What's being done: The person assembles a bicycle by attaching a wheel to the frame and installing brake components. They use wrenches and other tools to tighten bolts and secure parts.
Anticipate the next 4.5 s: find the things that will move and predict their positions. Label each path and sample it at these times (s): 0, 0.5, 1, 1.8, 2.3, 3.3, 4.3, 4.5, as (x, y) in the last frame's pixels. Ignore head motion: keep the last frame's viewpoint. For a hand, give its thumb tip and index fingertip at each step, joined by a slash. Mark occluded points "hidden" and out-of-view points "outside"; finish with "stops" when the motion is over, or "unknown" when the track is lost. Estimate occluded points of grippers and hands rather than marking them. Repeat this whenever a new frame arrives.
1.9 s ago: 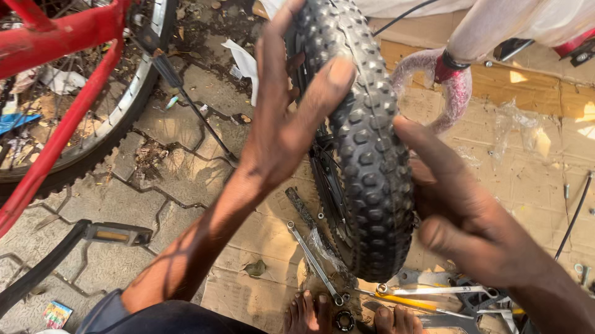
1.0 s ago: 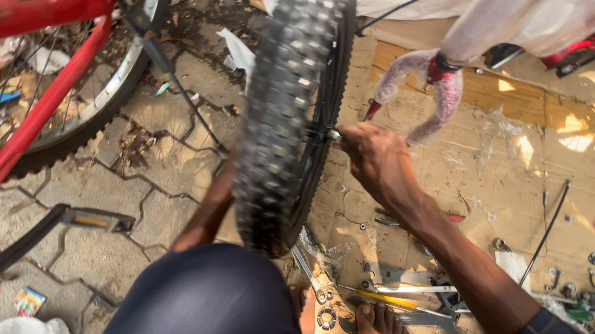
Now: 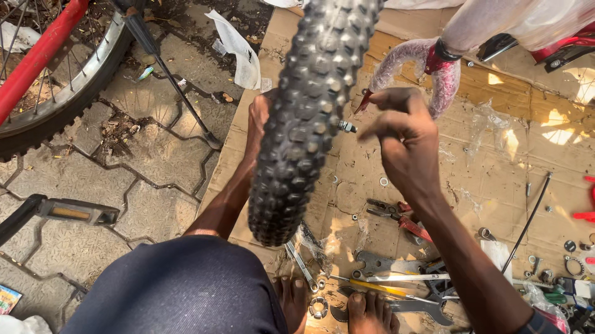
black bicycle wheel with knobby tire: (307, 116) (322, 118) (331, 127) (329, 126) (346, 122) (389, 115) (380, 114) (373, 116)
left hand: (290, 91)/(289, 112) (262, 98)/(280, 90) (296, 85)/(292, 117) (290, 84)/(298, 114) (299, 86)/(300, 121) (306, 103)/(312, 100) (295, 94)/(294, 108) (301, 100)/(307, 105)
right hand: (375, 125)/(365, 123) (359, 115)/(361, 115) (368, 120)/(370, 124) (369, 140)/(380, 117) (372, 125)/(363, 126) (393, 112)/(380, 112) (393, 114)/(387, 109) (388, 121)/(389, 112)

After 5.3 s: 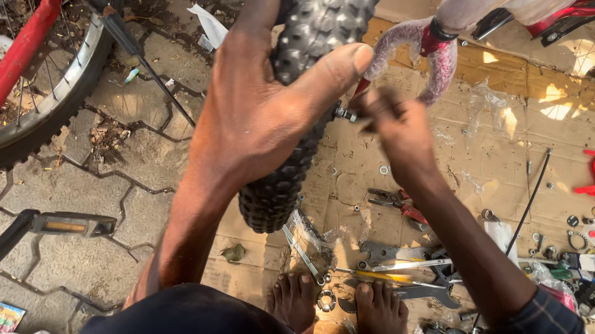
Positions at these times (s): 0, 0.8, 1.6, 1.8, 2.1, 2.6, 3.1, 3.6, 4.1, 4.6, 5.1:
black bicycle wheel with knobby tire: (305, 111) (303, 115) (283, 110) (278, 108) (280, 107) (276, 105) (272, 106) (274, 108) (273, 103) (277, 106) (280, 102)
left hand: (345, 78)/(320, 5) (286, 38)/(291, 6) (266, 95)/(253, 68) (262, 97)/(250, 76) (258, 91)/(248, 75) (255, 90)/(245, 79) (250, 90)/(244, 82) (244, 89)/(242, 85) (243, 91)/(245, 92) (244, 101)/(245, 107) (233, 51)/(244, 74)
right hand: (375, 85)/(361, 103) (343, 119)/(342, 112) (338, 125)/(347, 126) (337, 126)/(344, 128) (335, 125)/(344, 128) (331, 123)/(342, 126) (330, 125)/(336, 126) (334, 121)/(344, 125) (337, 116)/(343, 119) (344, 119)/(353, 121) (346, 122)/(341, 125)

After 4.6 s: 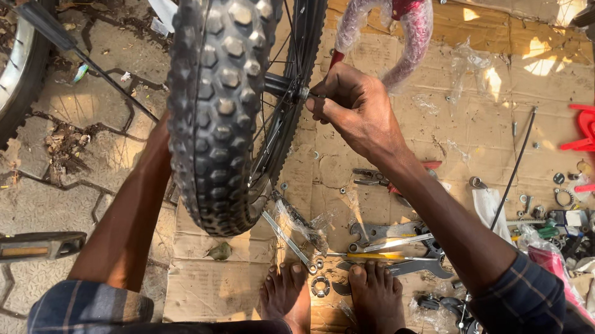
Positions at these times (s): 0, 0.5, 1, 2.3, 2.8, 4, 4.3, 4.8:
black bicycle wheel with knobby tire: (242, 93) (242, 89) (242, 87) (226, 93) (279, 63) (321, 50) (342, 45) (344, 48)
plastic-wrapped red bicycle frame with fork: (407, 7) (407, 7) (407, 7) (424, 1) outside (492, 27) (492, 34) (499, 29)
left hand: (207, 89)/(211, 96) (180, 35)/(200, 60) (278, 29)/outside (161, 130)/(90, 43) (220, 150)/(186, 30) (302, 89)/outside (315, 91)/outside (319, 91)/(312, 9)
right hand: (313, 103)/(323, 104) (317, 104)/(312, 109) (356, 62)/(332, 77) (425, 37)/(412, 47) outside outside outside (340, 291)/(346, 275)

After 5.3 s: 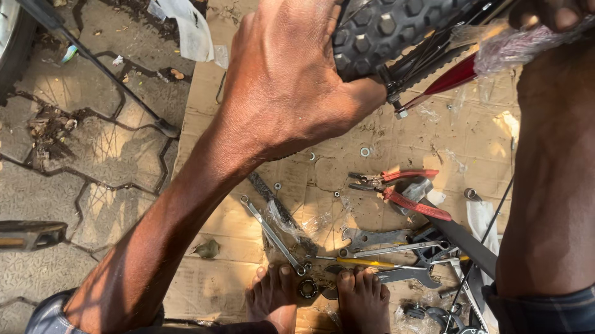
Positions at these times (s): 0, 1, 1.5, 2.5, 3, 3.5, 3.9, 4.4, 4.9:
black bicycle wheel with knobby tire: (395, 51) (402, 46) (281, 109) (121, 224) (112, 234) (149, 246) stops
plastic-wrapped red bicycle frame with fork: (530, 42) (534, 37) (559, 17) (438, 19) (438, 19) (438, 19) (438, 19) (404, 39) outside
hammer with black handle: (448, 227) (448, 227) (448, 227) (448, 227) (448, 227) (539, 270) (508, 248) (473, 227) (591, 206)
left hand: (363, 84)/outside (367, 82)/outside (203, 158)/(185, 52) (290, 277)/(277, 261) (281, 281)/(275, 278) (207, 133)/(202, 111) (319, 58)/(309, 39) (366, 36)/(357, 54) outside
right hand: (345, 289)/(347, 273) (344, 287)/(349, 274) (342, 280)/(349, 270) (407, 140)/(408, 136) (432, 232)/(449, 207) (517, 283)/(541, 267) (476, 247)/(474, 241) (445, 223)/(435, 228) (524, 193)/(522, 190)

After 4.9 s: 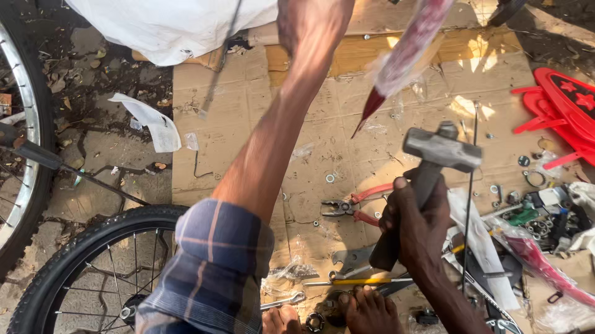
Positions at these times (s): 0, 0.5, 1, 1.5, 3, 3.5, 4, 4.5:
plastic-wrapped red bicycle frame with fork: (423, 28) (520, 26) (465, 29) (456, 30) (226, 105) (226, 102) (227, 92) (230, 87)
hammer with black handle: (423, 186) (437, 178) (523, 213) (421, 197) (406, 153) stops
black brake caliper with cable: (465, 260) (465, 260) (465, 260) (465, 260) (465, 260) (465, 260) (414, 294) (359, 202)
left hand: outside/(334, 20) outside/(387, 15) outside/(373, 13) outside/(367, 14) (199, 102)/(233, 88) (209, 99)/(238, 97) (220, 94)/(232, 82) (196, 114)/(216, 129)
right hand: (406, 182)/(413, 177) (417, 172)/(422, 182) (565, 196)/(561, 203) (398, 198)/(406, 194) (481, 209)/(482, 204) (475, 290)/(487, 293) outside/(462, 321) (402, 170)/(390, 169)

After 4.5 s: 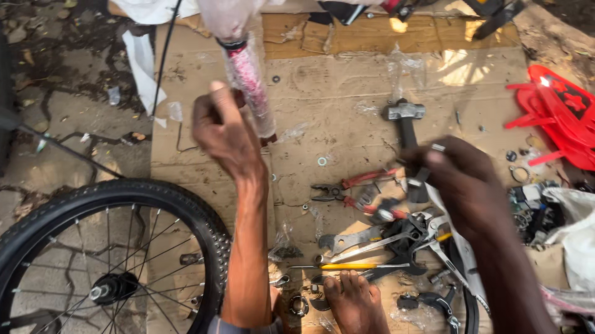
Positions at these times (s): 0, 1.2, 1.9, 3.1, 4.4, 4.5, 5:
black brake caliper with cable: (409, 186) (363, 175) (356, 166) (347, 176) (388, 133) (351, 118) (285, 150)
plastic-wrapped red mudguard: (569, 302) (569, 302) outside outside hidden hidden hidden
left hand: (215, 86)/(233, 104) (363, 159)/(360, 172) (350, 149)/(348, 155) (321, 148)/(344, 158) (418, 128)/(412, 141) (371, 109)/(368, 113) (259, 137)/(277, 137)
right hand: (429, 156)/(414, 154) (480, 176)/(479, 172) (549, 224)/(551, 219) outside/(585, 314) outside/(584, 125) (590, 119)/(547, 112) (423, 161)/(411, 163)

